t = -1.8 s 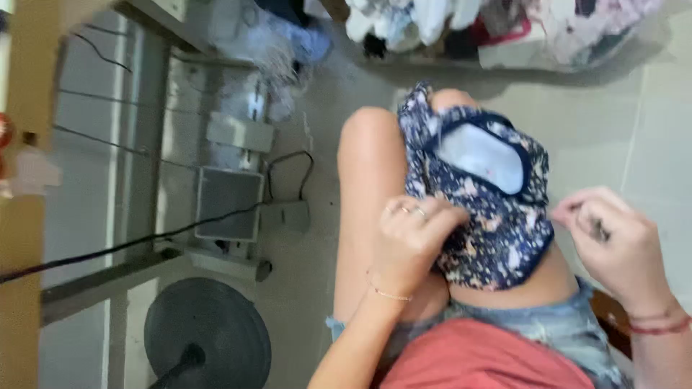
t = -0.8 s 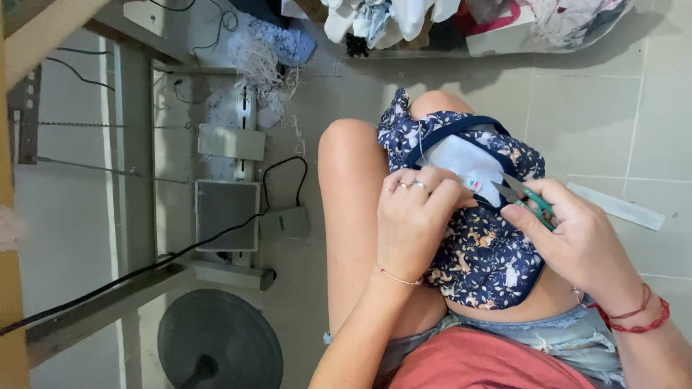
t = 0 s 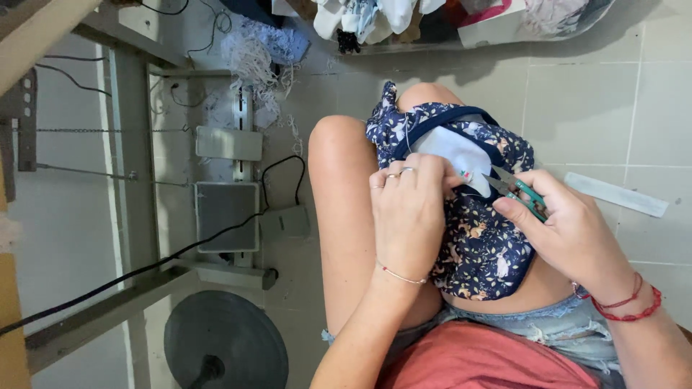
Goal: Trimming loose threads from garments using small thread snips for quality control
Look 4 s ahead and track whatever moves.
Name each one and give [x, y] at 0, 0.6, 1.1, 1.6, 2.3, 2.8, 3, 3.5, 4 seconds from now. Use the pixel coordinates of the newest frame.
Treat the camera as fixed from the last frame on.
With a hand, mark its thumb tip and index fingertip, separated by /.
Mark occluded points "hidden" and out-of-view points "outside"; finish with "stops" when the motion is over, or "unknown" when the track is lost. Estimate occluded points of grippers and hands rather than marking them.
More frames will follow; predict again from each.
green thread snips: [519, 192] [518, 192] [518, 191] [503, 193] [521, 187] [510, 199] [506, 200] [503, 194] [486, 184]
left hand: [458, 170]/[442, 179] [459, 171]/[450, 179] [454, 176]/[451, 170] [451, 171]/[450, 182] [450, 176]/[447, 176] [436, 166]/[442, 180] [444, 173]/[448, 179] [426, 177]/[433, 180] [413, 169]/[417, 177]
right hand: [501, 202]/[512, 188] [499, 204]/[511, 187] [500, 203]/[512, 186] [491, 207]/[508, 194] [501, 198]/[517, 188] [496, 213]/[510, 205] [495, 216]/[508, 202] [493, 208]/[507, 200] [469, 198]/[491, 192]

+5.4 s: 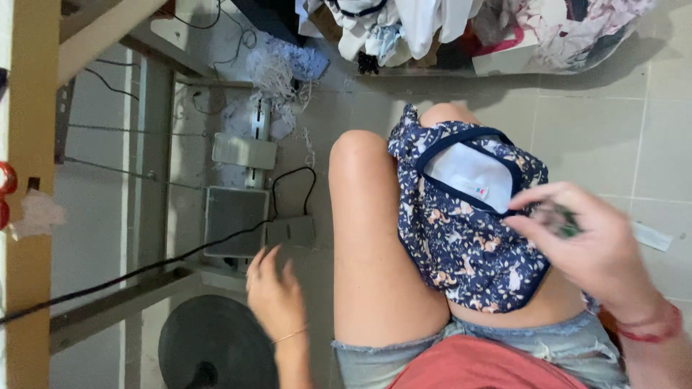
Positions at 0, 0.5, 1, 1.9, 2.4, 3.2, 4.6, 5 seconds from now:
green thread snips: [558, 218] [584, 236] [616, 214] [542, 206] [517, 208] [583, 206] [539, 216] [547, 216]
navy floral baby garment: [474, 216] [483, 217] stops
left hand: [287, 262]/[276, 248] [461, 199]/[478, 197] [470, 184]/[471, 193] [478, 182]/[475, 194] [464, 176]/[455, 180] [507, 216]/[492, 205] [494, 194]/[488, 201] [486, 195]/[488, 200]
right hand: [508, 228]/[513, 207] [529, 241]/[581, 257] [568, 200]/[604, 222] [509, 215]/[537, 211] [499, 214]/[512, 213] [540, 205]/[540, 205] [507, 222]/[511, 219] [538, 224]/[540, 219]

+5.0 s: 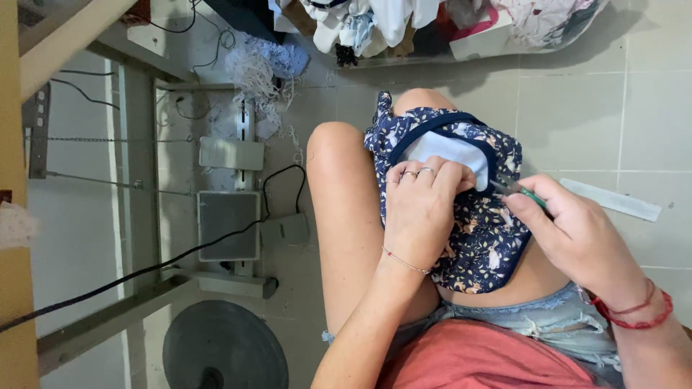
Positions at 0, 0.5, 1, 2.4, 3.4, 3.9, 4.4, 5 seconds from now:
green thread snips: [521, 193] [508, 199] [552, 180] hidden hidden hidden hidden [519, 191]
navy floral baby garment: [465, 203] [466, 203] [464, 200] outside outside [508, 34] stops
navy floral baby garment: hidden hidden hidden outside hidden hidden [487, 289] [470, 258]
left hand: [458, 177]/[460, 183] [466, 177]/[465, 181] [410, 181]/[412, 144] [395, 54]/[394, 35] [330, 72]/[321, 45] outside/[498, 264] [418, 239]/[406, 216] [433, 171]/[427, 175]
right hand: [512, 203]/[516, 198] [493, 204]/[496, 212] [515, 192]/[536, 202] outside unknown

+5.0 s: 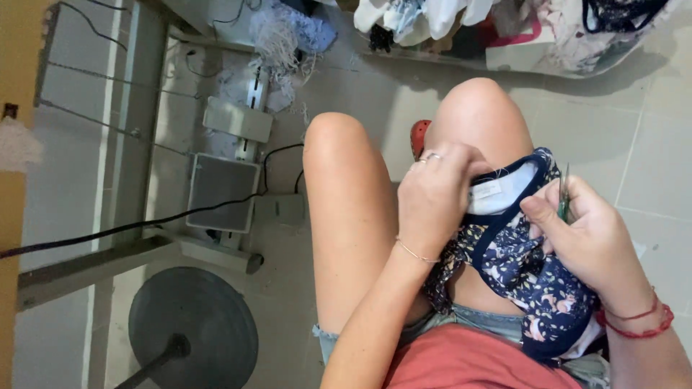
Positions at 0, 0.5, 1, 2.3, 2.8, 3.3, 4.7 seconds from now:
green thread snips: [563, 198] [567, 199] [567, 193] [521, 196] [526, 193] [539, 186] [526, 180]
left hand: [485, 162]/[475, 165] [491, 160]/[474, 166] [492, 174]/[497, 152] [482, 176]/[475, 178] [474, 174]/[471, 178] [449, 166]/[444, 171] [464, 171]/[466, 171]
right hand: [528, 198]/[552, 216] [546, 190]/[526, 204] [547, 185]/[526, 199] [507, 207]/[527, 204] [517, 198]/[534, 206] [520, 196]/[532, 206] [505, 192]/[519, 198]

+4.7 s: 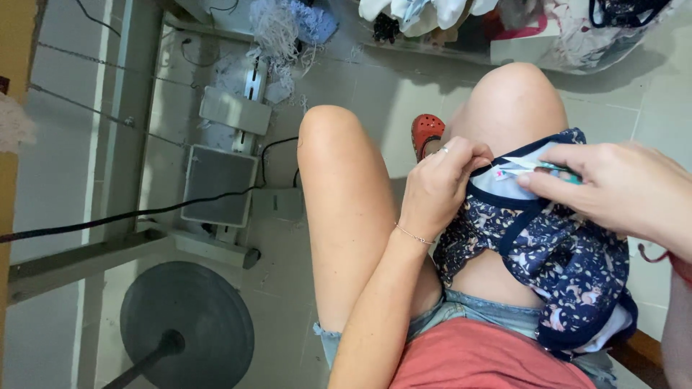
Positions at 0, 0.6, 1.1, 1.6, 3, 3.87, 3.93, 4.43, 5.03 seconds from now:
green thread snips: [544, 169] [618, 136] [648, 266] [637, 259] [587, 250] [613, 236] [677, 252] outside hidden
navy floral baby garment: [546, 243] [548, 237] [557, 234] [558, 240] [549, 239] [549, 237] [547, 240] [550, 217] outside
left hand: [480, 159]/[482, 159] [477, 155]/[484, 159] [528, 196]/[543, 207] [561, 226]/[555, 210] [505, 216]/[510, 227] [450, 188]/[461, 198] [416, 154]/[425, 157] [438, 81]/[424, 42] [447, 1]/outside
right hand: [522, 181]/[535, 187] [559, 146]/[590, 154] [627, 251]/[637, 269] [591, 258]/[617, 264] [567, 266]/[587, 255] [578, 239]/[593, 247] [601, 236]/[649, 256] outside outside

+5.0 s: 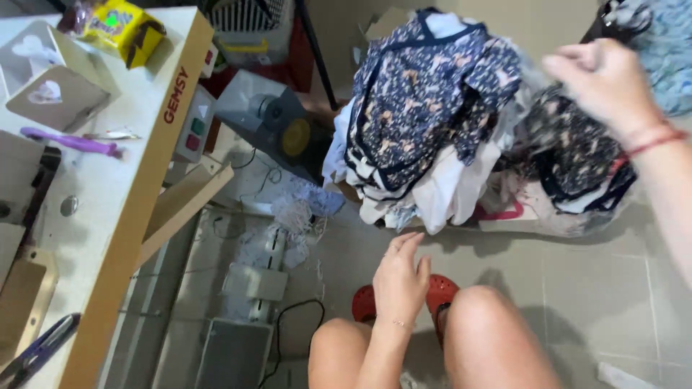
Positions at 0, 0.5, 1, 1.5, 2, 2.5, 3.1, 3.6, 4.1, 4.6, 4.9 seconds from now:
navy floral baby garment: [427, 92] [434, 230] outside outside outside outside outside outside outside outside outside
left hand: [423, 258]/[422, 236] outside/[306, 333] outside outside outside outside outside outside outside outside outside
right hand: [553, 65]/[571, 64] [518, 286]/[541, 324] outside outside outside outside outside outside outside outside outside

